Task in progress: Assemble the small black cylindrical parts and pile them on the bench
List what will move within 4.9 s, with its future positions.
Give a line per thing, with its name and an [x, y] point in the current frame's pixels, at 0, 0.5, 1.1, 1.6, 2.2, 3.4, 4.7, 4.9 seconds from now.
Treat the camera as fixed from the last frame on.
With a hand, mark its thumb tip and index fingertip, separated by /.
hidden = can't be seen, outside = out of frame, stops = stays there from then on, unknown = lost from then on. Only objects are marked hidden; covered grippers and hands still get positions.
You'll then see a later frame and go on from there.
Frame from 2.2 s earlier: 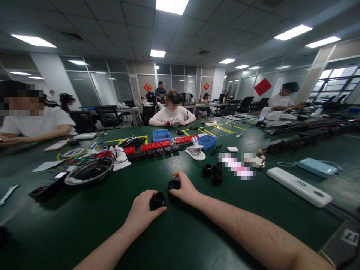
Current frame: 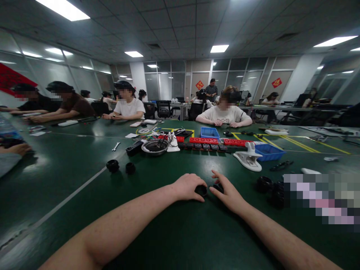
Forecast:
black ring nut: [201, 191] [140, 159] [127, 160] [128, 164] [125, 164] stops
black cylindrical connector body: [264, 184] [264, 184] [264, 184] [264, 184] [264, 184] [264, 183] [201, 190] [200, 188]
left hand: [204, 203]/[208, 188] [145, 166]/[148, 155] [132, 162]/[130, 156] [133, 168]/[133, 161] [126, 168]/[127, 162] [212, 197]/[208, 205] [203, 199]/[203, 187] [205, 194]/[200, 185]
right hand: [212, 188]/[212, 171] [214, 186]/[213, 171] [213, 185]/[212, 173] [213, 186]/[210, 176] [213, 188]/[211, 177] [264, 184]/[258, 175] [203, 205]/[204, 194] [198, 197]/[206, 192]

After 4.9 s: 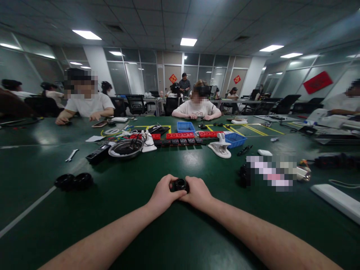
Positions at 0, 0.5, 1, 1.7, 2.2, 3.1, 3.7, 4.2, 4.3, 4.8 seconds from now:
right hand: [178, 196]/[186, 188] [185, 201]/[179, 189] [186, 199]/[185, 191] [185, 200]/[178, 187] [185, 200]/[184, 190] [185, 198]/[181, 190] [183, 202]/[187, 190] [179, 200]/[180, 183] [182, 201]/[178, 185] [186, 198]/[181, 190]

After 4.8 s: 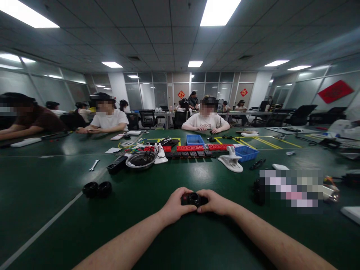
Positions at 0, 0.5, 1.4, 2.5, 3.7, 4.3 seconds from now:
right hand: [199, 212]/[193, 203] [192, 209]/[199, 201] [198, 212]/[195, 202] [198, 211]/[192, 201] [199, 212]/[193, 204] [192, 209]/[198, 203]

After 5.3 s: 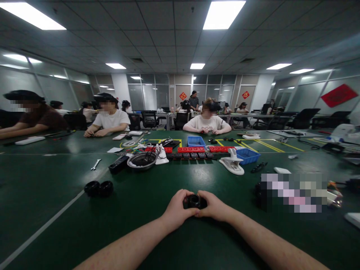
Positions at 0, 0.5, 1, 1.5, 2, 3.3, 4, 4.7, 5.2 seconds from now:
right hand: [196, 216]/[199, 204] [196, 216]/[191, 201] [198, 214]/[192, 203] [194, 215]/[198, 203] [196, 216]/[191, 201] [196, 216]/[192, 202] [194, 219]/[199, 205] [200, 214]/[195, 206] [196, 219]/[200, 205]

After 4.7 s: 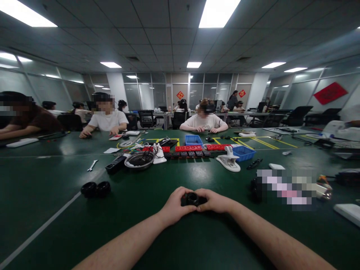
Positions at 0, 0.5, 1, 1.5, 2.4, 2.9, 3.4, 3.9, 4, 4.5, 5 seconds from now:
right hand: [198, 211]/[192, 203] [193, 216]/[197, 202] [197, 214]/[190, 201] [197, 212]/[193, 205] [199, 213]/[193, 203] [194, 216]/[197, 203] [191, 215]/[190, 198] [196, 212]/[193, 202] [196, 213]/[195, 202] [194, 215]/[189, 197] [195, 210]/[192, 202]

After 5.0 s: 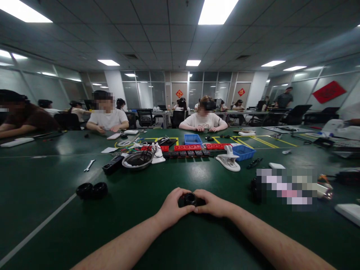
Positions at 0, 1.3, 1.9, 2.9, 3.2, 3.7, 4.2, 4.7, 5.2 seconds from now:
right hand: [194, 212]/[191, 203] [196, 214]/[193, 204] [187, 213]/[192, 200] [191, 213]/[196, 202] [188, 213]/[191, 198] [196, 212]/[192, 205] [190, 213]/[196, 202] [197, 211]/[191, 204] [195, 215]/[196, 203]

